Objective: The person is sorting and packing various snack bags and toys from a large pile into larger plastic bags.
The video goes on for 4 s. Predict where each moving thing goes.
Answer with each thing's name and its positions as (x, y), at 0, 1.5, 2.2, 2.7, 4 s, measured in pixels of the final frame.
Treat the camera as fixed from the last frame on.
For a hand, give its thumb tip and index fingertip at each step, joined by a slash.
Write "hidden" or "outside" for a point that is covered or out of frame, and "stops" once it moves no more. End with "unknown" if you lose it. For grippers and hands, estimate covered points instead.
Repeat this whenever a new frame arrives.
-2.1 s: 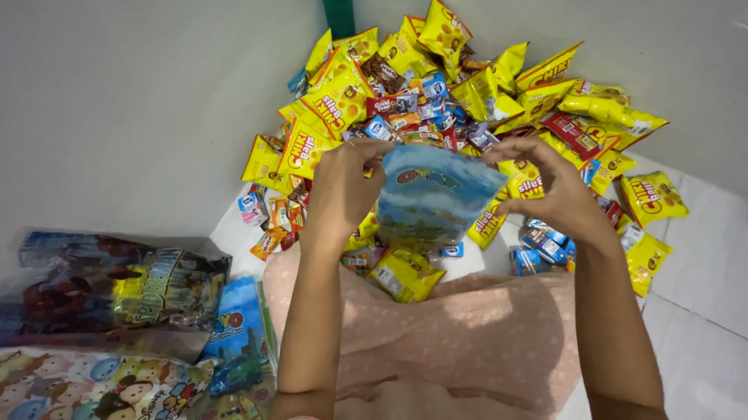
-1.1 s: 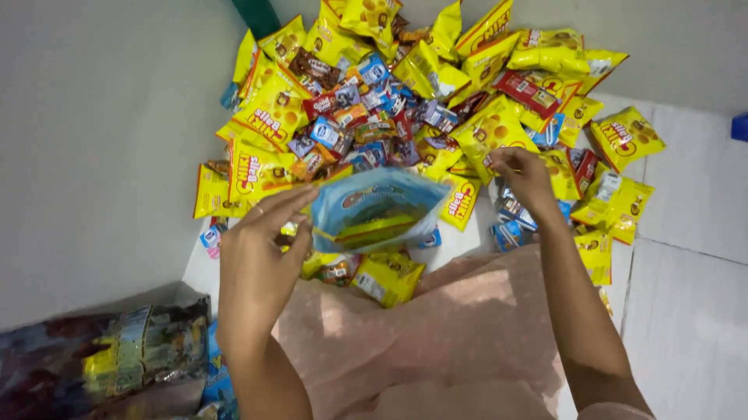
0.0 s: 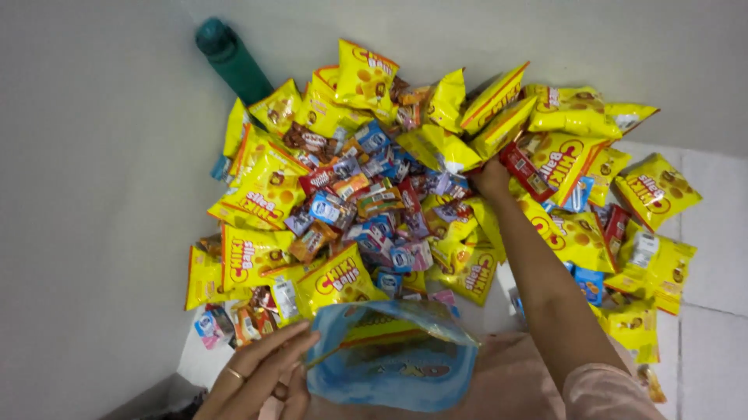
blue Tayo plastic goodie bag: (392, 354) (386, 353) (389, 362) (389, 370) (393, 417)
small pink snack packet: hidden (492, 201) (495, 230) (502, 292) hidden
left hand: (290, 366)/(318, 329) (293, 355)/(312, 326) (301, 363)/(322, 330) (310, 383)/(344, 358) outside
right hand: (461, 172)/(484, 159) (500, 196)/(487, 189) (471, 234)/(473, 220) (480, 305)/(472, 268) (473, 376)/(472, 375)

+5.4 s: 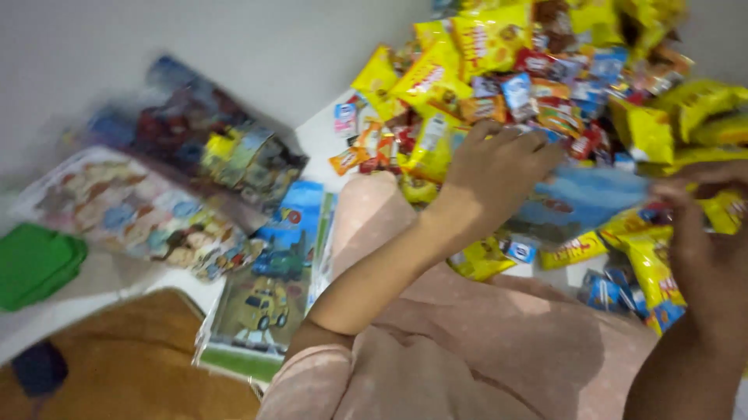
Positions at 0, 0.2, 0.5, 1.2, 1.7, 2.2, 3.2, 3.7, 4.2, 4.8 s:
blue Tayo plastic goodie bag: (575, 203) (528, 188) (306, 182) (208, 153) (215, 149) (204, 132) (189, 128) (175, 143) stops
stack of empty cartoon plastic bags: (269, 286) (269, 286) (269, 286) (269, 286) (269, 286) (269, 286) (269, 286) (269, 286) (273, 282) (249, 272)
left hand: (548, 162)/(554, 155) (490, 113)/(495, 135) (319, 95)/(298, 106) (151, 97)/(127, 86) (170, 91)/(166, 95) (183, 63)/(187, 64) (180, 59)/(176, 55) (262, 185)/(258, 164) (330, 259)/(305, 233) (272, 244)/(272, 236)
right hand: (668, 180)/(684, 185) (684, 175)/(684, 168) (630, 195)/(637, 201) (578, 192)/(594, 183) (571, 196)/(585, 185) (590, 204)/(602, 191) (582, 200)/(592, 188) (571, 208)/(580, 199) (532, 230)/(537, 222) (547, 240)/(549, 232)

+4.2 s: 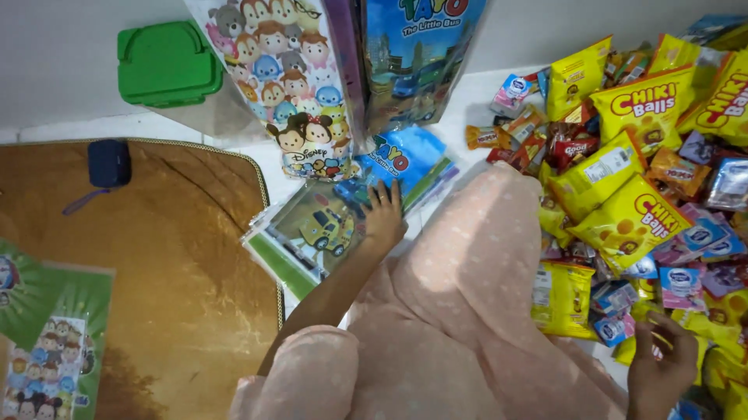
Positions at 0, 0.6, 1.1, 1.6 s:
stack of empty cartoon plastic bags: (348, 212) (339, 193) (339, 156) (585, 188)
left hand: (401, 219)/(394, 182) (364, 176)/(367, 168) (354, 160)/(343, 151) (459, 187)/(483, 154)
right hand: (645, 322)/(657, 318) (648, 339)/(657, 333) (641, 329)/(652, 324) (562, 329)/(583, 264)

